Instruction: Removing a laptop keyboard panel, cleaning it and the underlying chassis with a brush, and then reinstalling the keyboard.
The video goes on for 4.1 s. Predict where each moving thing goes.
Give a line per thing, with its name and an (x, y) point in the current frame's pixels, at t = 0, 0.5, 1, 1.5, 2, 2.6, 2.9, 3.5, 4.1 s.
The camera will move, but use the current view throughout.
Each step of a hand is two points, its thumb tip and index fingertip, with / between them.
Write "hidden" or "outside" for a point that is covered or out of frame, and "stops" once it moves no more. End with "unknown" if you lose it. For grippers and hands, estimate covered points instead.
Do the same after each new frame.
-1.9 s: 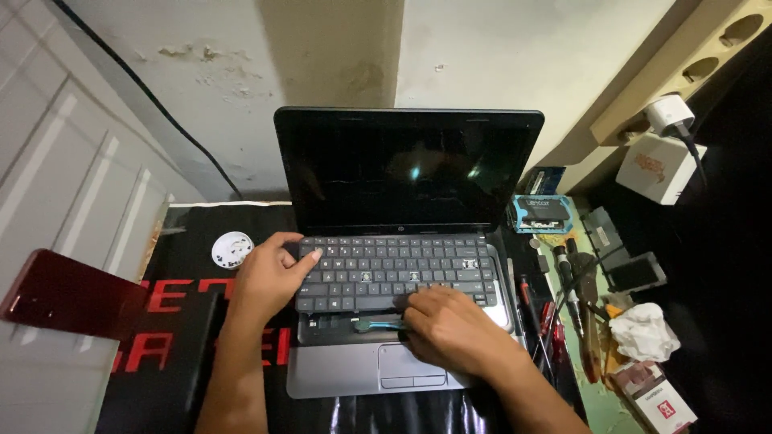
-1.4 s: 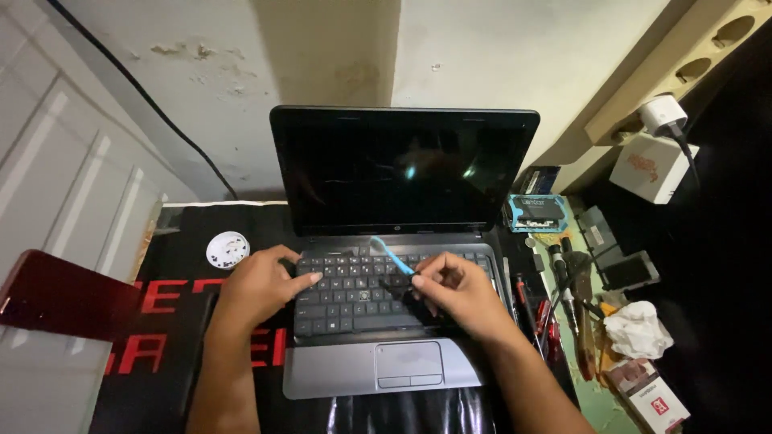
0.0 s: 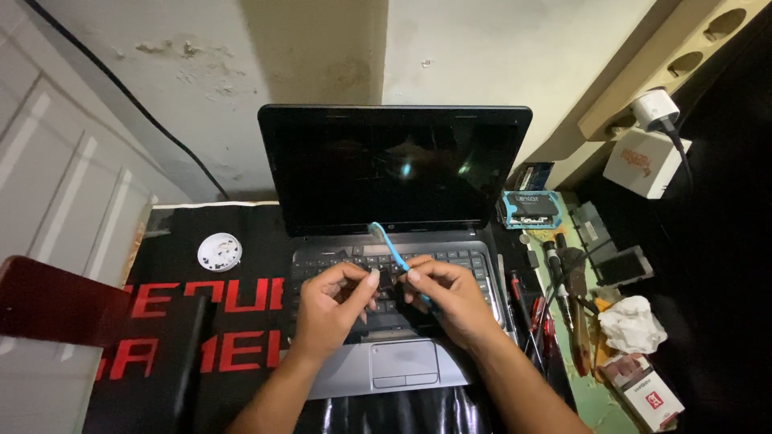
black laptop keyboard panel: (388, 292) (388, 292) (388, 292) (395, 292) (393, 289) (343, 271) (372, 263) (394, 262) (391, 260)
blue toothbrush: (402, 264) (500, 215) (506, 213) (501, 245) (495, 241) (488, 282) (490, 313) stops
left hand: (377, 276)/(376, 290) (387, 256)/(383, 256) (434, 235)/(433, 239) (302, 280)/(284, 292) (307, 281)/(290, 278) (216, 256)/(229, 251) (257, 235)/(262, 232) (297, 241)/(306, 238) (294, 243)/(304, 238)
right hand: (409, 272)/(405, 286) (486, 223)/(500, 215) (493, 218)/(489, 212) (489, 256)/(497, 255) (484, 251)/(494, 250) (473, 280)/(486, 263) (500, 237)/(491, 248) (491, 223)/(492, 213) (491, 224)/(490, 215)

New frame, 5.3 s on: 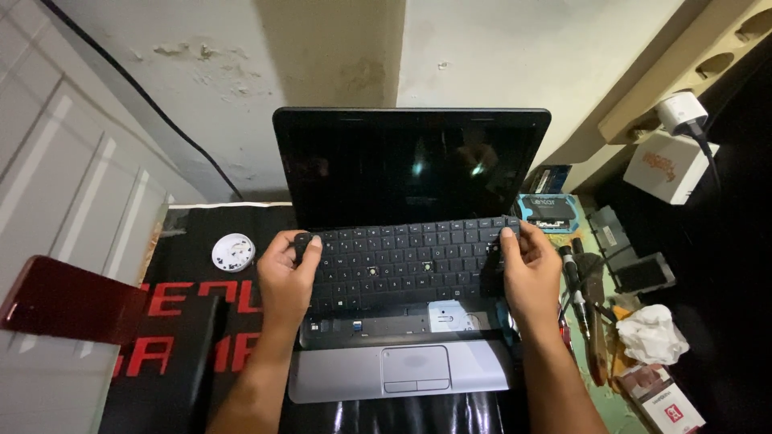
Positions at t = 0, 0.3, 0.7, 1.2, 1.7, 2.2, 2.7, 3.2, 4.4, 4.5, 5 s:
black laptop keyboard panel: (405, 265) (408, 267) (421, 282) stops
left hand: (315, 244)/(316, 242) (317, 244)/(319, 243) (348, 257)/(346, 250) (353, 257)/(352, 249) (357, 258)/(354, 250) stops
right hand: (503, 229)/(504, 218) (508, 232)/(511, 222) (517, 235)/(520, 232) (515, 231)/(519, 236) (497, 238)/(508, 221) (381, 298)/(384, 295) (381, 298)/(385, 295) (381, 299)/(385, 297) (392, 289)/(393, 290) (387, 292)/(388, 293) (384, 293)/(387, 294)

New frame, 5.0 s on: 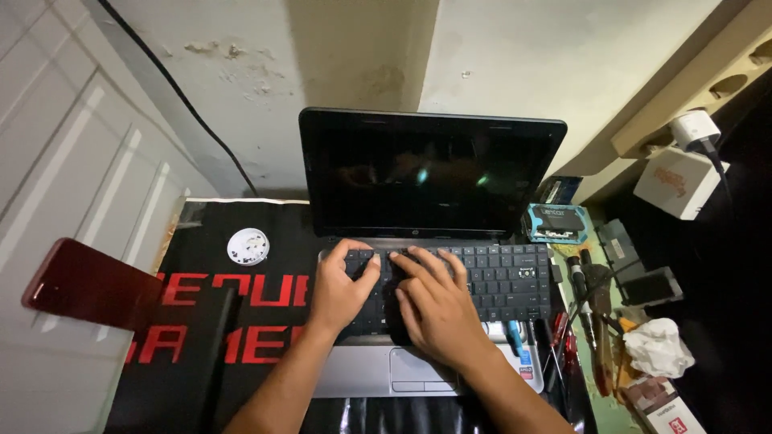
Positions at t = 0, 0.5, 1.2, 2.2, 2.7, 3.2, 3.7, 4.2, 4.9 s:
right hand: (401, 292)/(403, 293) (411, 288)/(413, 289) (422, 280)/(423, 284) (436, 273)/(436, 280) (434, 273)/(435, 280) (436, 257)/(435, 257) (427, 259)/(425, 255) stops

